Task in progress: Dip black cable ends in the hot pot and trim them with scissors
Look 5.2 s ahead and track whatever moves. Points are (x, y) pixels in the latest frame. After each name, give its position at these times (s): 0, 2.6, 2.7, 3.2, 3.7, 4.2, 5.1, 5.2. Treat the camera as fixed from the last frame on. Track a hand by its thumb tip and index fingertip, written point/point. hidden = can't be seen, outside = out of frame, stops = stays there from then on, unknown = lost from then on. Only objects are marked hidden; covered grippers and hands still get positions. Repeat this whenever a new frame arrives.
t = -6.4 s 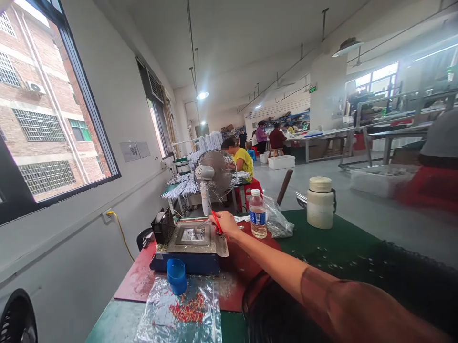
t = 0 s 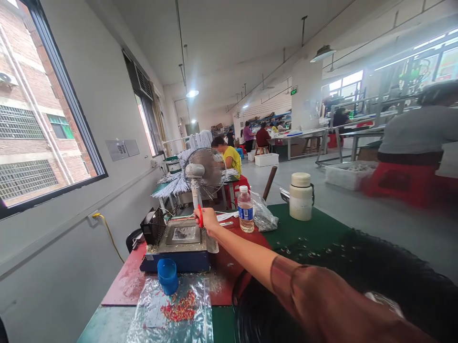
red-handled scissors: (200, 217) (241, 264) (236, 292) outside outside outside outside outside
right hand: (192, 210)/(193, 211) (232, 261)/(240, 271) (220, 294)/(228, 303) outside outside outside outside outside

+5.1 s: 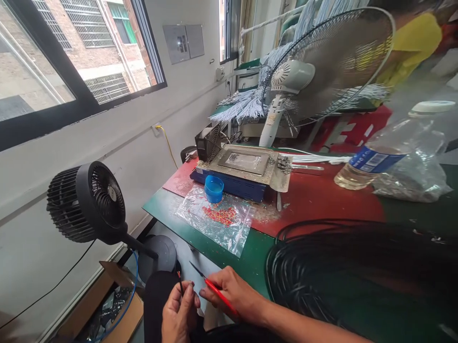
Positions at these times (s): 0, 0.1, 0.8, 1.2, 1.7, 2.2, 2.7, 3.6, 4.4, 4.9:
red-handled scissors: (213, 288) (214, 279) (214, 279) (215, 282) (216, 283) (215, 282) (215, 283) (215, 278) (215, 275) (214, 279)
black cable ends: (181, 286) (189, 286) (193, 288) (194, 288) (194, 293) (190, 287) stops
left hand: (191, 284)/(192, 284) (197, 290)/(196, 286) (201, 292)/(203, 299) (201, 292)/(205, 300) (203, 298)/(205, 302) (200, 295)/(198, 293) (200, 292)/(199, 292) (203, 293)/(201, 289) (202, 294)/(200, 290) (198, 290)/(195, 287)
right hand: (199, 293)/(219, 303) (199, 284)/(212, 300) (201, 282)/(215, 303) (203, 287)/(219, 309) (206, 292)/(217, 308) (201, 286)/(219, 310) (203, 288)/(220, 311) (204, 281)/(219, 303) (203, 283)/(218, 302) (202, 299)/(212, 299)

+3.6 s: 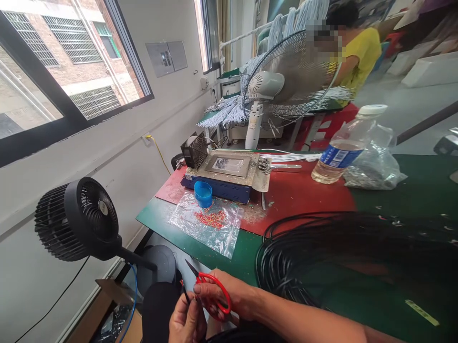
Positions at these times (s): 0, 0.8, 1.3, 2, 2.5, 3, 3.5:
right hand: (195, 287)/(212, 308) (194, 289)/(210, 306) (193, 305)/(205, 304) (193, 290)/(207, 295) (193, 293)/(205, 295) (194, 289)/(206, 293) (193, 294)/(205, 294)

